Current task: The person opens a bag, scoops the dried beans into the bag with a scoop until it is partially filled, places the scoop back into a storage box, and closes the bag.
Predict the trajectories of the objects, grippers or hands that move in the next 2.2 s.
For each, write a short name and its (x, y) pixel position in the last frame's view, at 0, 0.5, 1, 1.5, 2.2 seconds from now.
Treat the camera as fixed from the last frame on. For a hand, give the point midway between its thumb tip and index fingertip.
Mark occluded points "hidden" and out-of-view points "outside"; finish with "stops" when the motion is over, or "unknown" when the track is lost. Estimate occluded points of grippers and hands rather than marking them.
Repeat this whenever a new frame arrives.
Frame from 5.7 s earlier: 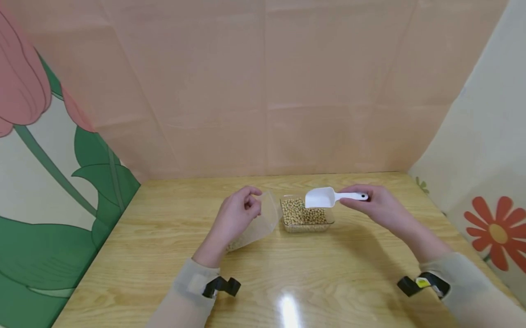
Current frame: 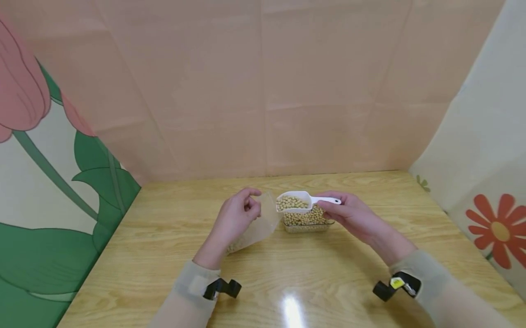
white plastic scoop: (302, 201) (294, 203) (290, 203) stops
right hand: (326, 203) (317, 203) (312, 203) (306, 204) (304, 204)

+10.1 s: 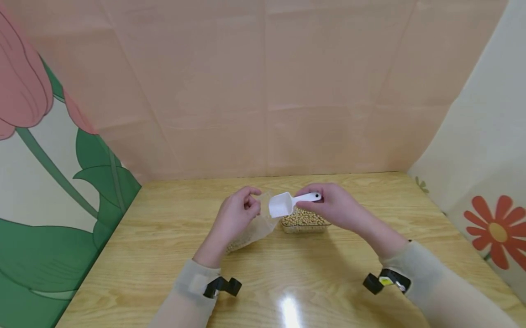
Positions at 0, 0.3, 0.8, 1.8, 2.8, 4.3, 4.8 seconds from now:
white plastic scoop: (288, 203) (288, 203) (297, 196) (327, 201) (325, 205) (317, 212) (312, 213)
right hand: (305, 204) (304, 204) (317, 197) (345, 201) (339, 203) (332, 211) (328, 214)

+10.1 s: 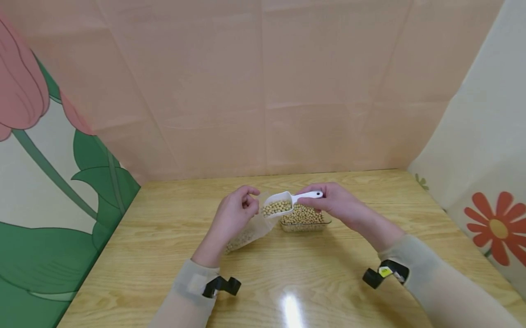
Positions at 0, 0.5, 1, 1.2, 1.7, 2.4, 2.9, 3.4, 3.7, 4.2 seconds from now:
white plastic scoop: (286, 202) (286, 202) (288, 201) (293, 200) (315, 193) (321, 201) (323, 203) (316, 206) (313, 208) (309, 210)
right hand: (307, 201) (304, 202) (306, 201) (313, 200) (337, 192) (339, 200) (337, 201) (330, 204) (327, 207) (324, 210)

